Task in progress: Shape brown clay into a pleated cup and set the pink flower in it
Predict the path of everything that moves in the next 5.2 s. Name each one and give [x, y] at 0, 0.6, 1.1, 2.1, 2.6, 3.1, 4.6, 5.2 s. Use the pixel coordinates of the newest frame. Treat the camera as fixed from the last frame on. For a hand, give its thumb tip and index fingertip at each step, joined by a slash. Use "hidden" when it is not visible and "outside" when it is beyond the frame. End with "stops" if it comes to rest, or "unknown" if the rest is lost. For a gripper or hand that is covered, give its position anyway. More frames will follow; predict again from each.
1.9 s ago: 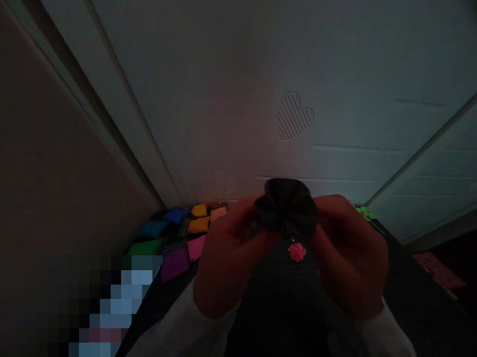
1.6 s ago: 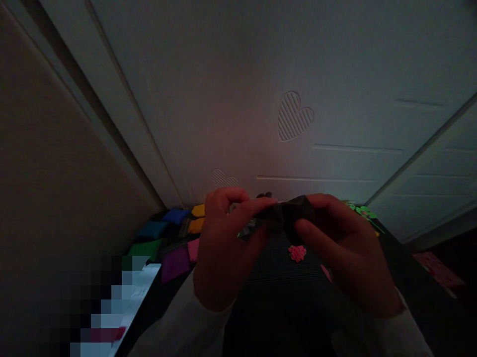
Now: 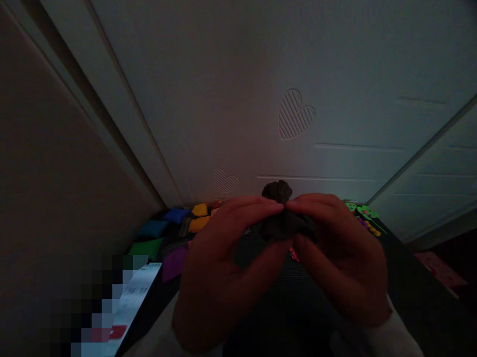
pleated brown clay piece: [283, 210] [276, 212] [280, 215] [283, 215] [290, 209] [274, 195] [265, 239] [255, 263]
left hand: [278, 238]/[287, 210] [275, 230]/[278, 215] [273, 221]/[275, 209] [263, 213]/[269, 193] [276, 228]/[281, 208] [275, 212]/[282, 197] [268, 260]/[266, 245] [260, 280]/[254, 244]
right hand: [294, 239]/[289, 209] [288, 237]/[281, 213] [286, 232]/[278, 213] [293, 219]/[281, 203] [332, 193]/[294, 189] [284, 216]/[283, 208] [351, 248]/[352, 223] [284, 251]/[282, 242]

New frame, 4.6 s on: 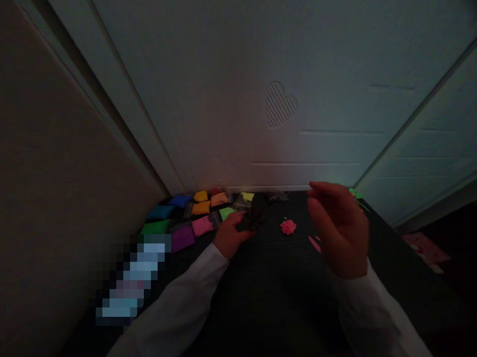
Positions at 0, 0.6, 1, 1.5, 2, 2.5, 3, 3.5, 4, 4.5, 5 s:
pleated brown clay piece: [255, 215] [248, 238] [245, 251] [247, 251] [254, 243] [252, 255] [251, 257] [257, 244] [258, 243] [255, 185] [245, 170]
left hand: [257, 231]/[256, 221] [252, 251]/[247, 224] [242, 254]/[245, 238] [244, 251]/[245, 245] [242, 247]/[245, 243] [243, 253]/[246, 244] [242, 258]/[245, 253] [241, 243]/[242, 238] [248, 251]/[248, 242] [252, 197]/[260, 194] [245, 183]/[250, 176]
right hand: [309, 205]/[309, 186] [272, 227]/[271, 221] [264, 237]/[264, 232] [256, 254]/[247, 245] [258, 253]/[255, 244] [259, 258]/[252, 240] [258, 262]/[249, 255] [260, 254]/[257, 243] [260, 254]/[257, 244] [259, 200]/[263, 194] [265, 201]/[260, 181]

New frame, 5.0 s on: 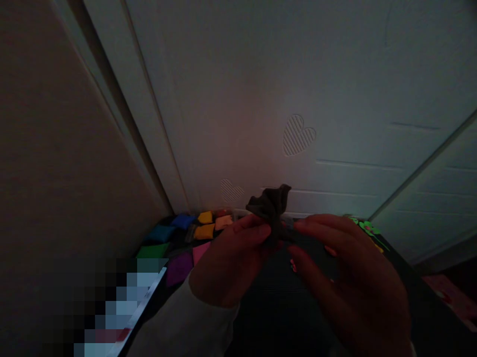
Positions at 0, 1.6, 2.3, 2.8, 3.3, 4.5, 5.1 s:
pleated brown clay piece: [272, 211] [269, 216] [268, 218] [273, 222] [274, 221] [275, 224] [277, 226]
left hand: [271, 228]/[277, 217] [278, 230]/[278, 220] [281, 235]/[280, 219] unknown
right hand: [296, 254]/[294, 232] [299, 244]/[296, 227] [305, 248]/[302, 233] [306, 252]/[301, 232] [309, 254]/[297, 238] [310, 262]/[294, 242] [311, 257]/[294, 239]

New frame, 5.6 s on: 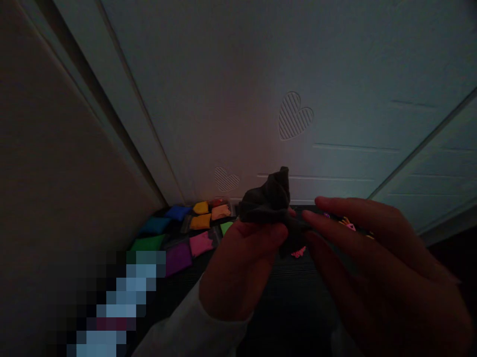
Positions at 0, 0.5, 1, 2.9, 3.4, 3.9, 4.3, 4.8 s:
pleated brown clay piece: [274, 208] [271, 213] [270, 221] [267, 229] [269, 228] [265, 222] [273, 208] [275, 205]
left hand: [291, 225]/[291, 209] [294, 237]/[291, 215] [299, 246]/[292, 213] unknown
right hand: [318, 234]/[305, 213] [323, 248]/[307, 222] [322, 264]/[315, 224] unknown

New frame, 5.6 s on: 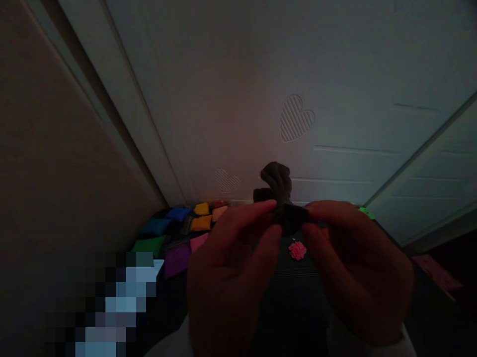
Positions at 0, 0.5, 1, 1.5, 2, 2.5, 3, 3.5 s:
pleated brown clay piece: [280, 198] [292, 197] stops
left hand: [276, 229]/[275, 206] [279, 241]/[290, 219] [280, 254]/[304, 233] [278, 245]/[293, 229] [267, 244]/[290, 228] [273, 242]/[287, 225] [264, 241]/[284, 226] [252, 254]/[281, 243]
right hand: [305, 236]/[305, 213] [307, 246]/[308, 226] [315, 248]/[315, 229] [313, 246]/[303, 229] [308, 252]/[313, 237] [306, 249]/[315, 233] [307, 246]/[309, 246] [301, 252]/[309, 248]

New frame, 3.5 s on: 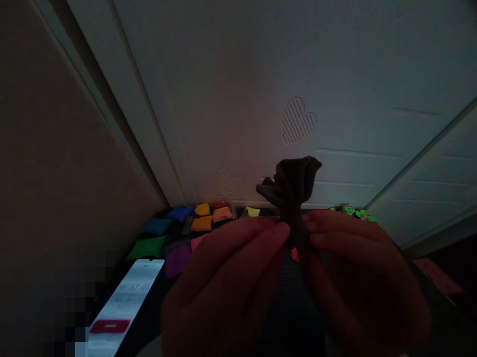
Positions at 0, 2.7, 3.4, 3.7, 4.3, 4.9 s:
pleated brown clay piece: [291, 198] [274, 197] [273, 198] [274, 200] [273, 199] [264, 203]
left hand: [254, 255]/[282, 244] [272, 214]/[272, 205] [273, 215]/[270, 205] [277, 217]/[272, 207] [277, 218]/[273, 207] [276, 218]/[280, 205]
right hand: [302, 253]/[310, 248] [292, 239]/[289, 232] [294, 239]/[284, 239] [292, 239]/[285, 241] [296, 239]/[285, 239] [298, 235]/[297, 217]

